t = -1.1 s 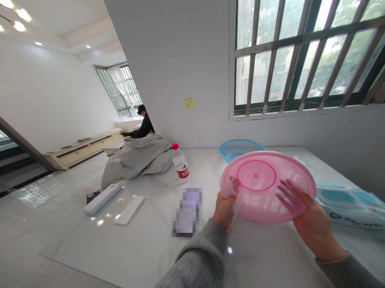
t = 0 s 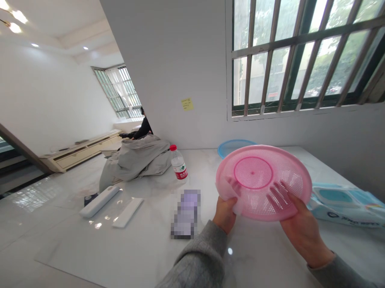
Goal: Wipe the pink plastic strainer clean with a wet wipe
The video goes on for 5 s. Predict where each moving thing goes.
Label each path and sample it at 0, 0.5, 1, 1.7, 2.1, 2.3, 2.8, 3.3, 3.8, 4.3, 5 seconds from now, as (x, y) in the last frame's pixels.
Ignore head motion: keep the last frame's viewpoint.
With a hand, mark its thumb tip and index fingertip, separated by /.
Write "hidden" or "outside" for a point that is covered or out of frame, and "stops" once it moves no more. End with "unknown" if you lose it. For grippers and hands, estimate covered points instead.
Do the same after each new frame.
left hand: (242, 200)/(235, 182) (239, 199)/(233, 182) (241, 201)/(233, 179) (238, 203)/(233, 180) (240, 203)/(234, 180) (240, 203)/(235, 181) (237, 201)/(236, 185) (238, 201)/(234, 183) (237, 194)/(229, 183) stops
right hand: (287, 189)/(282, 182) (281, 191)/(280, 182) (282, 191)/(280, 183) (278, 193)/(277, 182) (284, 187)/(282, 181) (286, 185)/(282, 179) (286, 185)/(281, 179) (287, 186)/(282, 179) (288, 186)/(284, 178) stops

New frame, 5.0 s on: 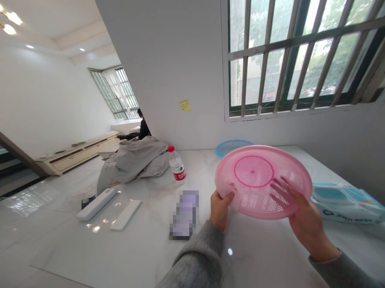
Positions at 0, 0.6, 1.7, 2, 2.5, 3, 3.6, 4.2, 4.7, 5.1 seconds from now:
pink plastic strainer: (262, 181) (260, 181) (255, 186) (254, 187) (252, 189) (254, 191) (253, 187) (256, 190) (252, 190) (250, 188)
white wet wipe: (225, 191) (224, 189) (216, 187) (216, 187) (214, 189) (215, 186) stops
left hand: (235, 192)/(232, 185) (235, 192)/(231, 190) (224, 190)/(222, 189) (224, 189)/(222, 190) (222, 188)/(220, 190) (222, 186)/(219, 192) (223, 186)/(220, 190) (223, 185)/(220, 191) (223, 186)/(220, 187) (221, 186)/(219, 187)
right hand: (287, 184)/(282, 177) (284, 184)/(280, 178) (279, 188)/(278, 179) (281, 188)/(278, 179) (276, 193)/(276, 183) (278, 188)/(277, 179) (279, 191)/(280, 180) (281, 186)/(278, 182) (276, 190)/(276, 183) (270, 191)/(269, 184)

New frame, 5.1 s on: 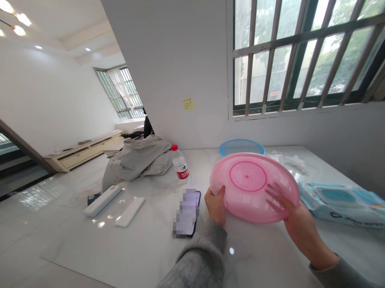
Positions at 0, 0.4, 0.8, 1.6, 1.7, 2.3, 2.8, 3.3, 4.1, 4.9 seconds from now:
right hand: (274, 191)/(273, 184) (282, 191)/(279, 183) (276, 200)/(278, 186) (282, 193)/(278, 187) (286, 193)/(280, 186) (271, 199)/(270, 188) (278, 190)/(272, 185) (271, 195)/(266, 186) (271, 198)/(265, 188) (280, 192)/(274, 184)

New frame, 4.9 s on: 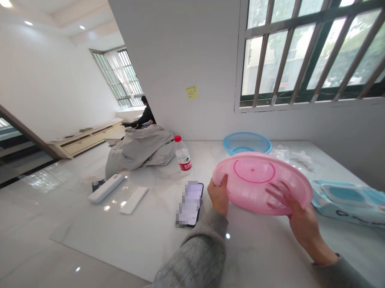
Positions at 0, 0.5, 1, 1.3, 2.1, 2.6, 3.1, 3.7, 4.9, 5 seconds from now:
white wet wipe: (218, 176) (219, 177) (218, 176) (218, 176) (223, 177) (220, 176) (222, 177) (221, 177) (226, 179) (226, 179)
left hand: (227, 174)/(224, 175) (228, 174)/(225, 176) (227, 174)/(224, 175) (226, 174)/(224, 175) (232, 176)/(229, 177) (230, 175)/(227, 176) (231, 175)/(227, 176) (230, 175)/(226, 176) (238, 179)/(232, 178) (239, 180)/(233, 178)
right hand: (286, 189)/(279, 180) (285, 190)/(280, 181) (275, 192)/(273, 180) (281, 191)/(275, 180) (288, 192)/(282, 183) (284, 193)/(279, 183) (289, 194)/(284, 185) (285, 195)/(279, 185) (280, 194)/(276, 183) (280, 194)/(276, 183)

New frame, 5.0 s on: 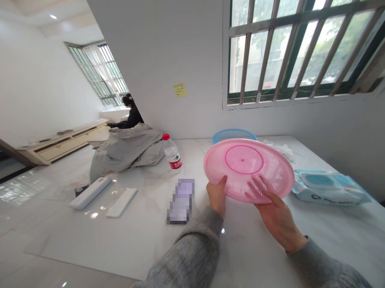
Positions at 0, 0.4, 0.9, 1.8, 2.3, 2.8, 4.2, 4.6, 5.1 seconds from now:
white wet wipe: (216, 175) (221, 179) (225, 181) (212, 173) (213, 174) (214, 174) stops
left hand: (227, 175)/(223, 174) (233, 178)/(229, 176) (238, 181)/(233, 177) (223, 173)/(217, 172) (225, 173)/(219, 171) (225, 174)/(219, 172) (226, 173)/(220, 172) (229, 175)/(223, 173) (229, 175)/(223, 174)
right hand: (264, 185)/(261, 175) (262, 186)/(259, 174) (259, 186)/(255, 174) (260, 188)/(259, 176) (265, 184)/(263, 173) (265, 185)/(263, 174) (272, 182)/(268, 173) (268, 184)/(265, 172) (268, 184)/(264, 173)

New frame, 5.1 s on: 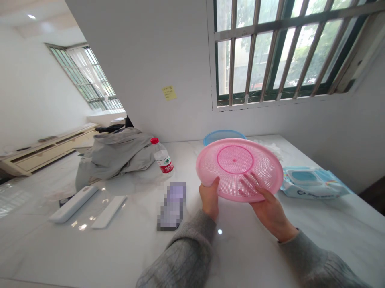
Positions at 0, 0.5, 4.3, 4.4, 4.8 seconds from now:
pink plastic strainer: (239, 170) (240, 169) (242, 207) (242, 206) (248, 191)
white wet wipe: (208, 178) (209, 177) hidden hidden (221, 175)
right hand: (256, 183)/(253, 173) (257, 183)/(254, 172) (254, 182)/(251, 180) (255, 181)/(253, 179) (265, 177)/(264, 175)

